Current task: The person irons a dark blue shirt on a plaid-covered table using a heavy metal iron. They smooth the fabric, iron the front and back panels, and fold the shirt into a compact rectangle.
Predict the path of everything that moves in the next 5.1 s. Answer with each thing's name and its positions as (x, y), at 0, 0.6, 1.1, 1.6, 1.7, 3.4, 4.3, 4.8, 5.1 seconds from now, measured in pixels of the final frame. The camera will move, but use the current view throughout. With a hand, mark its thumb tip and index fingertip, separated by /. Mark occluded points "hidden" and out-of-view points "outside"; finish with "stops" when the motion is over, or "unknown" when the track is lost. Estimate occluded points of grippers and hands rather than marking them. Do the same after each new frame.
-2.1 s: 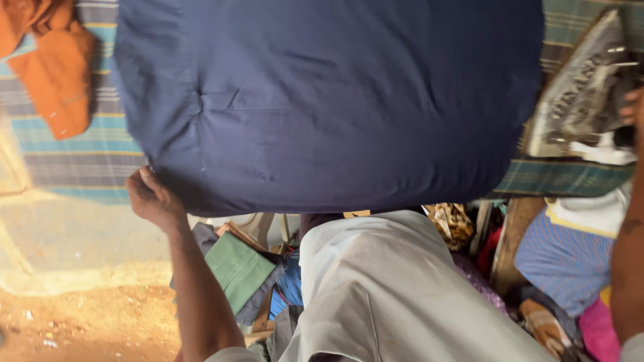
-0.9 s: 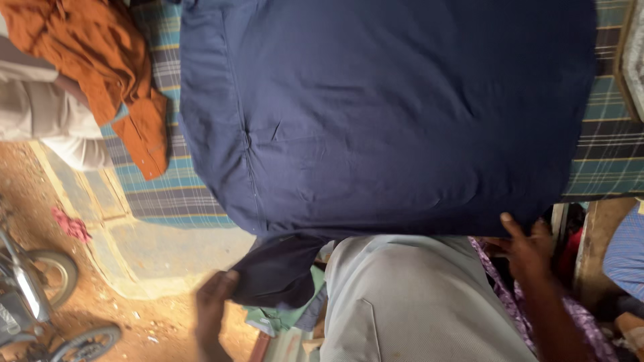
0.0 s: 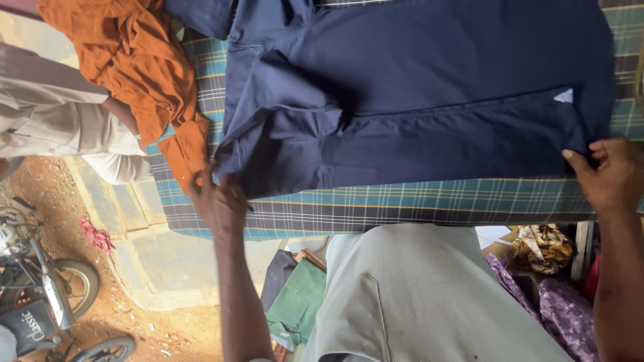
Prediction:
dark blue shirt: (408, 96) (400, 101) (409, 95) (407, 99) (400, 100) (332, 132) (413, 121) (418, 106) (430, 104)
left hand: (232, 180)/(229, 172) (247, 198)/(242, 201) (248, 187)/(235, 170) (388, 171)/(366, 133) (382, 168)/(352, 137) (267, 199)/(241, 184) (256, 202)/(256, 194) (277, 179)/(273, 174) (269, 176)/(268, 175)
right hand: (567, 158)/(596, 157) (578, 159)/(593, 172) (565, 138)/(600, 128) (521, 133)/(551, 92) (515, 130)/(542, 89) unknown

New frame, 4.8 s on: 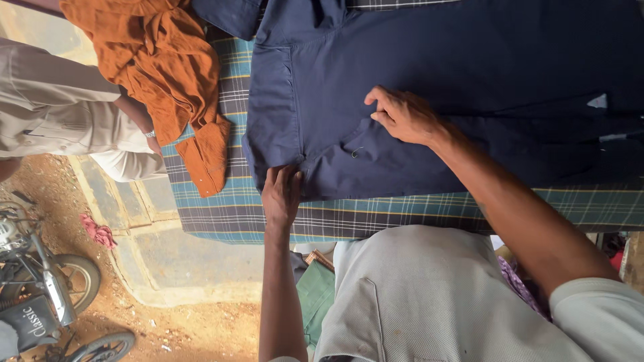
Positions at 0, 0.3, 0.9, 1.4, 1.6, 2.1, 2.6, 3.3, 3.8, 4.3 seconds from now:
dark blue shirt: (443, 101) (456, 99) (443, 84) (450, 92) (452, 95) (425, 132) (405, 140) (380, 147) (416, 119) (446, 141)
left hand: (297, 171)/(293, 167) (289, 168)/(288, 168) (395, 131)/(379, 95) (269, 54)/(257, 54) (259, 59)/(254, 62) (248, 152)/(233, 129) (241, 115)/(244, 113) (266, 124)/(270, 118) (266, 121)/(275, 120) (276, 119)/(275, 120)
right hand: (373, 112)/(372, 100) (387, 85)/(393, 72) (534, 113)/(568, 79) outside (625, 24)/(632, 16) (560, 132)/(578, 112) unknown

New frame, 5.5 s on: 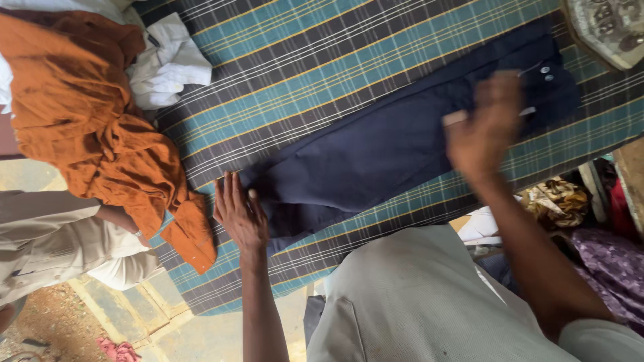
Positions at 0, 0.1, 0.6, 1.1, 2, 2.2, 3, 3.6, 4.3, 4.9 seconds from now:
dark blue shirt: (402, 141) (387, 144) (409, 146) (375, 166) (301, 212) (306, 222) (313, 214) (365, 193) (393, 169) (385, 172)
left hand: (253, 189)/(235, 174) (265, 191)/(240, 173) (291, 188)/(259, 176) (407, 195)/(352, 167) (269, 269)/(272, 264) (279, 281)/(256, 289) (280, 295)/(258, 269) (280, 288)/(285, 253) (355, 223)/(350, 202) (455, 173)/(438, 140)
right hand: (454, 124)/(489, 92) (394, 154)/(405, 106) (531, 67)/(562, 28) (480, 67)/(465, 66) (326, 127)/(336, 123) (350, 162)/(347, 124) (372, 183)/(385, 176) (449, 212)/(436, 217) (486, 132)/(503, 127) (503, 170)/(516, 155)

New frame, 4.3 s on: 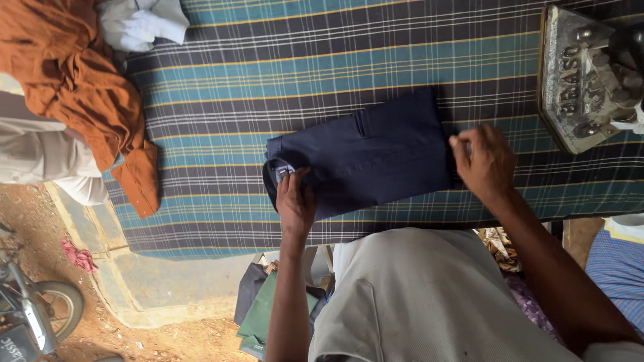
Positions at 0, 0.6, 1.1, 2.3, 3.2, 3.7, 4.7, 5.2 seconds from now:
dark blue shirt: (362, 156) (355, 157) (355, 157) (355, 157) (351, 172) (344, 175) (310, 148) (259, 154)
heavy metal iron: (592, 75) (592, 75) (592, 75) (375, 165) (314, 143) (318, 143) (359, 141) (397, 101)
left hand: (304, 188)/(305, 166) (409, 171)/(405, 135) (390, 201)/(386, 169) (292, 187)/(242, 159) (247, 141)/(247, 140) (256, 135)/(252, 134) (245, 135)/(241, 137) (224, 139)/(214, 130)
right hand: (449, 142)/(465, 142) (451, 181)/(467, 172) (533, 130)/(560, 102) (360, 187)/(385, 164) (290, 144)/(317, 118) (295, 149)/(323, 125) (397, 121)/(397, 139) (402, 69)/(423, 73)

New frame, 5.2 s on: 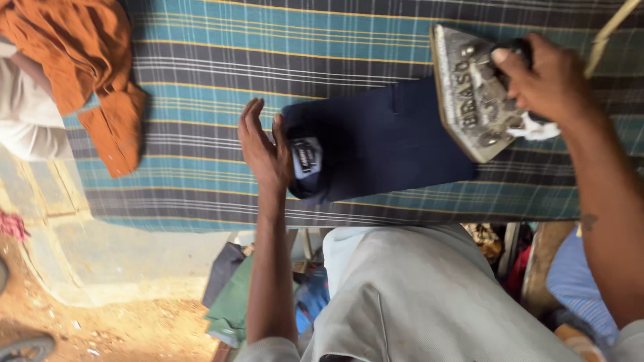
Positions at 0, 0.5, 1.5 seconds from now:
heavy metal iron: (483, 93) (503, 119) (639, 0)
left hand: (286, 118)/(271, 107) (426, 151)/(402, 123) (443, 168)/(440, 145)
right hand: (499, 58)/(514, 65) (499, 102)/(517, 85) outside

